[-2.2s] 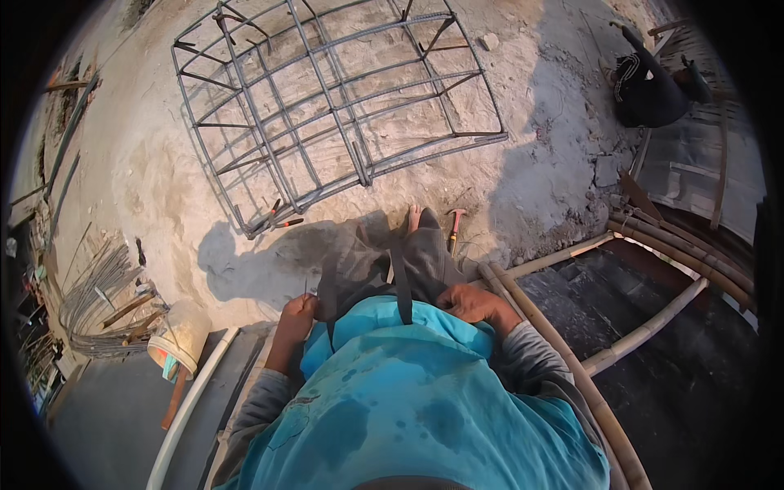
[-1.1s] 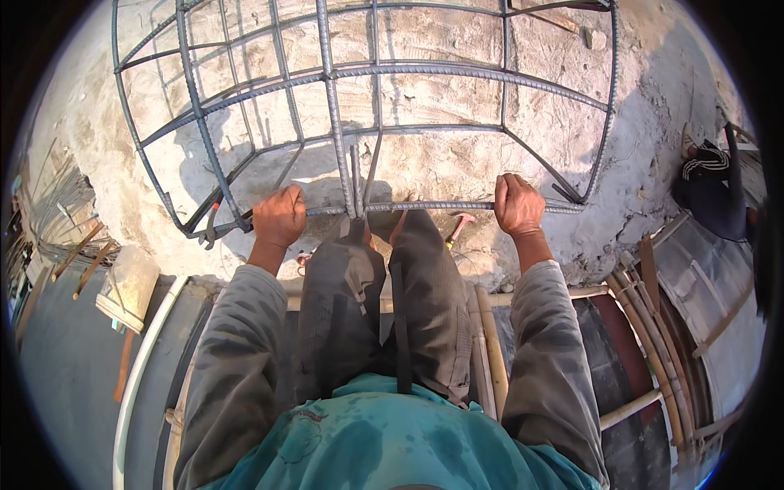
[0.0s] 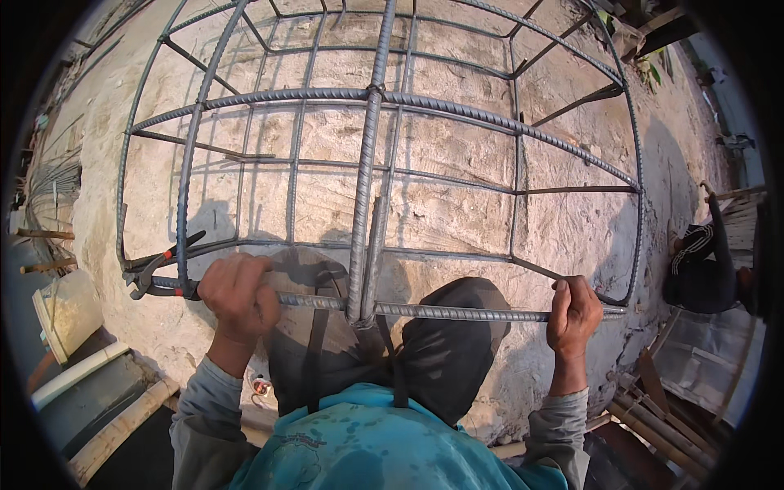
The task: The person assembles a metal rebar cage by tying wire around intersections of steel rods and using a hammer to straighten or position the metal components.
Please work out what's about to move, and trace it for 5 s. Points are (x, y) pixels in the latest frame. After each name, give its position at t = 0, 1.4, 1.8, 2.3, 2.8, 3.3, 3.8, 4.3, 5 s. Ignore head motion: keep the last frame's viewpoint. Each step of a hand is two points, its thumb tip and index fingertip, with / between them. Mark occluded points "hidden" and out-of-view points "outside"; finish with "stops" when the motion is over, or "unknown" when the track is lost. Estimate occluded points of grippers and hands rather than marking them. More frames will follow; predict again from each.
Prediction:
thin metal tie wire: hidden (200, 243) (204, 214) (118, 313) (291, 155) (320, 209) (324, 213) (321, 228) (316, 248)
left hand: (260, 283)/(263, 266) (193, 191)/(198, 148) (199, 185)/(206, 145) (32, 236)/(53, 112) (267, 14)/outside (353, 84)/(355, 80) (360, 81)/(359, 86) unknown
right hand: (562, 282)/(560, 285) (546, 248)/(557, 224) (451, 90)/(477, 63) (437, 104)/(459, 101) (437, 105)/(455, 104) (435, 109)/(454, 103) (439, 105)/(462, 109) (431, 107)/(453, 103) (407, 126)/(382, 70)

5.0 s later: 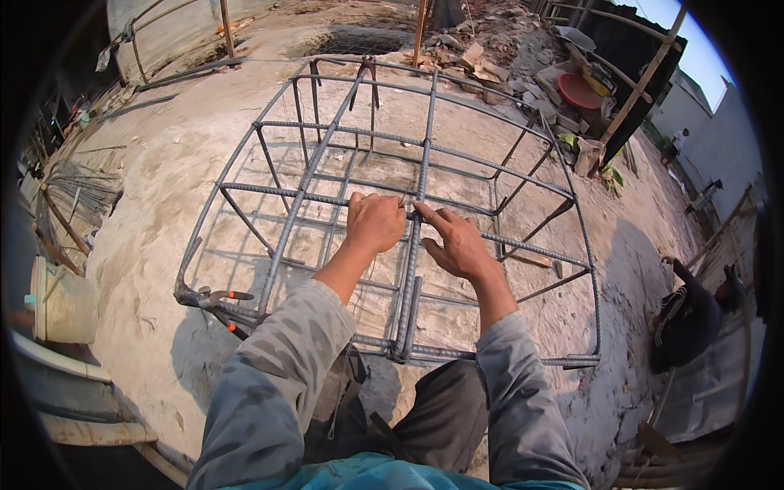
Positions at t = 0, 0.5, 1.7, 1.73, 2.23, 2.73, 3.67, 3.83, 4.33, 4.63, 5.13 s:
thin metal tie wire: (352, 328) (350, 352) (354, 324) (354, 324) (355, 308) (356, 309) (356, 313) stops

